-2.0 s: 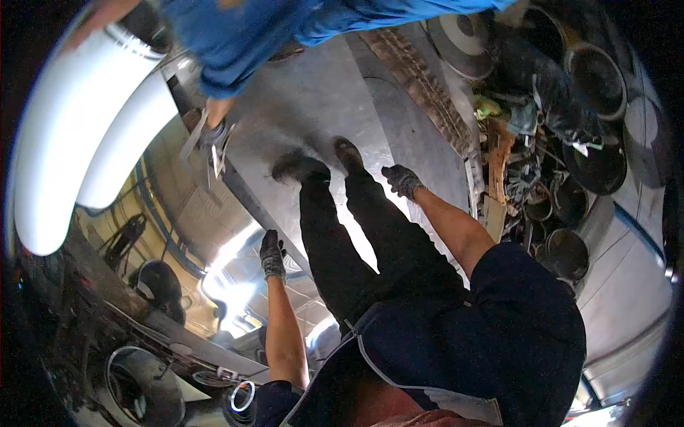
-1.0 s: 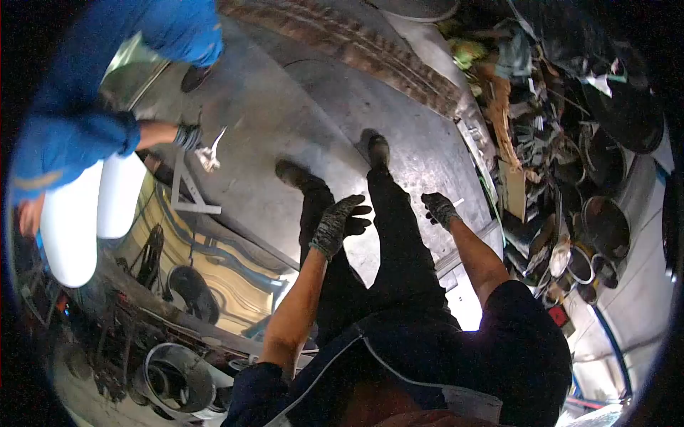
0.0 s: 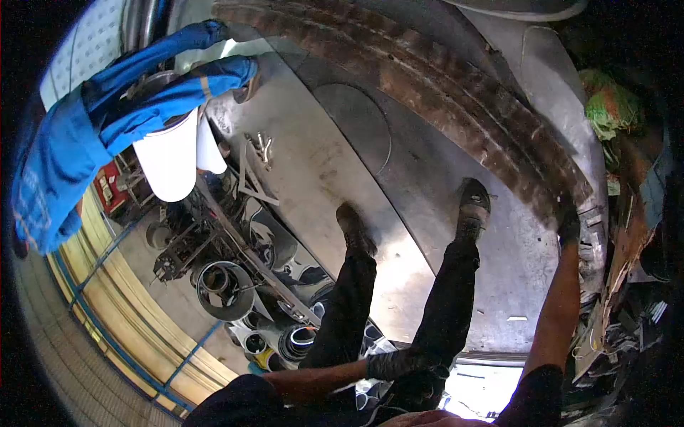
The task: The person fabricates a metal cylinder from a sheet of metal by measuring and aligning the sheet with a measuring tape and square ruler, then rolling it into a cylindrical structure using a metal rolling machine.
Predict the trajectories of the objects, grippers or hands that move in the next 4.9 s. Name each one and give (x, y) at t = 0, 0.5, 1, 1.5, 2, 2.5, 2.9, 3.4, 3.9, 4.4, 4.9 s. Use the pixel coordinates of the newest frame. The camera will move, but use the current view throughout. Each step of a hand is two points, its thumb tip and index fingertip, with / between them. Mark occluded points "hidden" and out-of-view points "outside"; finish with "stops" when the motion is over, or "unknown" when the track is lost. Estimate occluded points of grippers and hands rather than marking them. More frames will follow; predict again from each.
long rusty steel plate: (427, 85) (464, 176) (392, 219) (286, 254) (157, 214) (153, 157) (140, 130) hidden (118, 101) (56, 126) (96, 184)
left hand: (428, 361)/(440, 360) (369, 146)/(391, 141) (340, 349)/(363, 326) (218, 330)/(227, 320) (154, 285)/(152, 271) (162, 302)/(155, 293) (105, 293)/(100, 278) (65, 245)/(53, 221) (85, 297)/(75, 285) (73, 278)/(63, 264) (112, 324)/(114, 306)
right hand: (558, 212)/(560, 195) (569, 369)/(582, 351) unknown

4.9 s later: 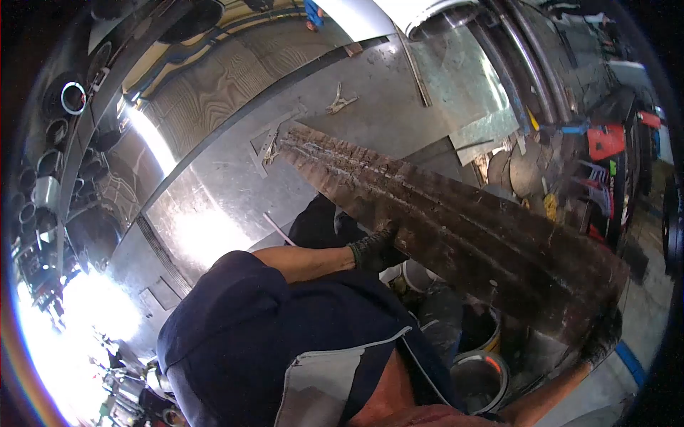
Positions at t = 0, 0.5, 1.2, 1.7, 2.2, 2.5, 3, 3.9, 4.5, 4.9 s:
long rusty steel plate: (444, 224) (495, 211) (440, 209) (437, 191) (390, 157) (343, 83) stops
left hand: (406, 230)/(409, 228) (439, 183)/(454, 192) (405, 230)/(417, 231) (409, 187)/(416, 189) (398, 153)/(396, 156) (359, 135)/(351, 129) (289, 111)/(285, 111) (231, 103)/(232, 105) (300, 57)/(297, 61) (305, 75)/(304, 77)
right hand: (606, 313)/(615, 301) (623, 382)/(629, 372) (632, 320)/(641, 299) (536, 326)/(541, 321) (454, 236)/(451, 237) (427, 207)/(422, 211) (391, 204)/(382, 210) (387, 107)/(390, 106) (394, 58)/(396, 69) (363, 59)/(369, 64)

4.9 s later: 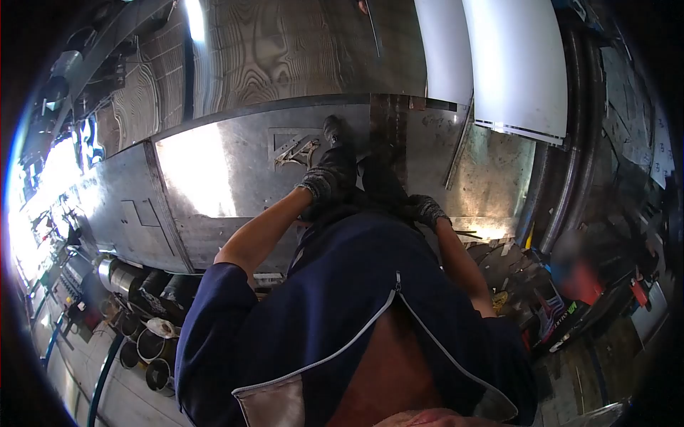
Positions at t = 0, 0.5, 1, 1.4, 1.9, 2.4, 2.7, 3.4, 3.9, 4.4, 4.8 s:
locking pliers: (299, 156) (299, 156) (299, 156) (299, 156) (299, 156) (299, 156) (299, 156) (299, 156) (302, 151) (321, 119) (341, 88)
long narrow metal ruler strip: (374, 30) (374, 30) (374, 30) (374, 30) (370, 21) (383, 9) (404, 46) (405, 64) (405, 76) stops
left hand: (344, 193)/(344, 184) (328, 182)/(331, 175) (345, 197)/(349, 193) (369, 126)/(369, 123) (357, 94)/(357, 91) (355, 79)/(355, 74) (367, 86)/(368, 81) (293, 131)/(290, 133) (312, 148)/(300, 152) (302, 134)/(300, 136) (348, 78)/(350, 82)
right hand: (400, 209)/(405, 202) (389, 198)/(397, 190) (411, 219)/(408, 219) (420, 106)/(427, 110) (358, 54)/(373, 51) (376, 52)/(384, 51) (404, 77)/(411, 77) (402, 98)/(405, 97) (407, 70)/(413, 73) (394, 61)/(397, 62) (417, 97)/(428, 96)

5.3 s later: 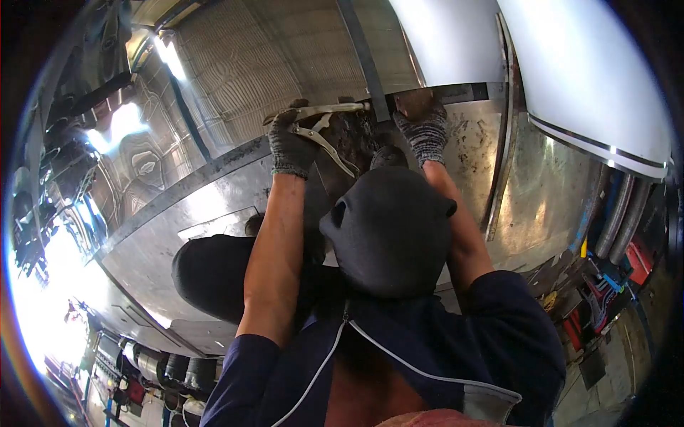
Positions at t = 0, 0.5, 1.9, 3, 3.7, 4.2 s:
locking pliers: (321, 126) (303, 142) (420, 130) (406, 115) (410, 105) (413, 124)
long narrow metal ruler strip: (361, 48) (361, 48) (362, 54) (364, 56) (354, 37) (347, 23)
small rusty metal block: (415, 104) (431, 102) (426, 102) stops
left hand: (292, 113)/(305, 101) (298, 115)/(308, 115) (373, 105)/(375, 103) (375, 103)/(378, 103) (273, 106)/(271, 108) (225, 252)/(215, 244)
right hand: (392, 117)/(429, 93) (423, 109)/(444, 88) (419, 152)/(417, 147) (404, 130)/(412, 125) (418, 124)/(421, 114) (379, 54)/(381, 51)

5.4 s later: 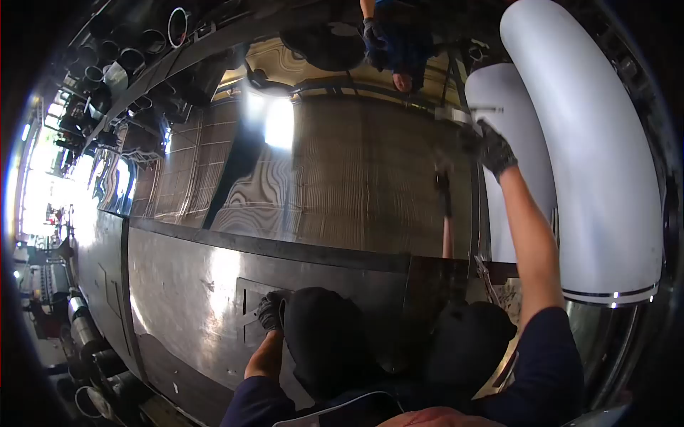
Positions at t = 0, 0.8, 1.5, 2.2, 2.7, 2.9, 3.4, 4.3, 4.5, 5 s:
triangular metal set square: (256, 307) (262, 222) (434, 215) (449, 218) (450, 215) (452, 214) (446, 215) stops
left hand: (283, 301)/(274, 297) (229, 228)/(225, 215) (437, 190)/(439, 184) (415, 248)/(424, 228) (415, 247)/(424, 230) (414, 249)/(423, 231) (421, 257)/(409, 244) (372, 246)/(367, 241) (377, 243)/(371, 241) (388, 242)/(391, 241)
right hand: (474, 132)/(466, 128) (419, 218)/(413, 211) (454, 250)/(445, 260) (451, 257)/(452, 254) (454, 264)/(456, 252) (461, 252)/(452, 257) (455, 257)/(457, 239) (458, 251)/(457, 233) stops

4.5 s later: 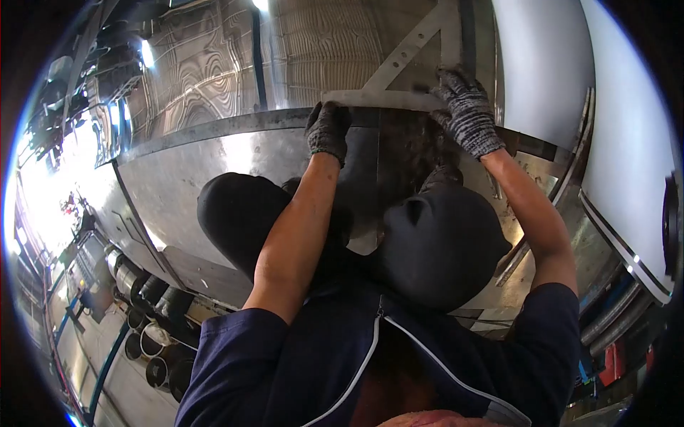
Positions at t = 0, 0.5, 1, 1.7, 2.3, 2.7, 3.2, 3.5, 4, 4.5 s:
triangular metal set square: (417, 69) (416, 62) (418, 62) (422, 71) (424, 61) (417, 59) (426, 63) (425, 64) (418, 56) (423, 56)
left hand: (328, 105)/(323, 103) (344, 101)/(350, 99) (345, 101)/(352, 101) (346, 101)/(354, 99) (349, 102)/(354, 103) (346, 108)/(348, 112) (383, 111)/(382, 118) (456, 42)/(459, 3) (456, 53)/(452, 8) (459, 55)/(457, 4)

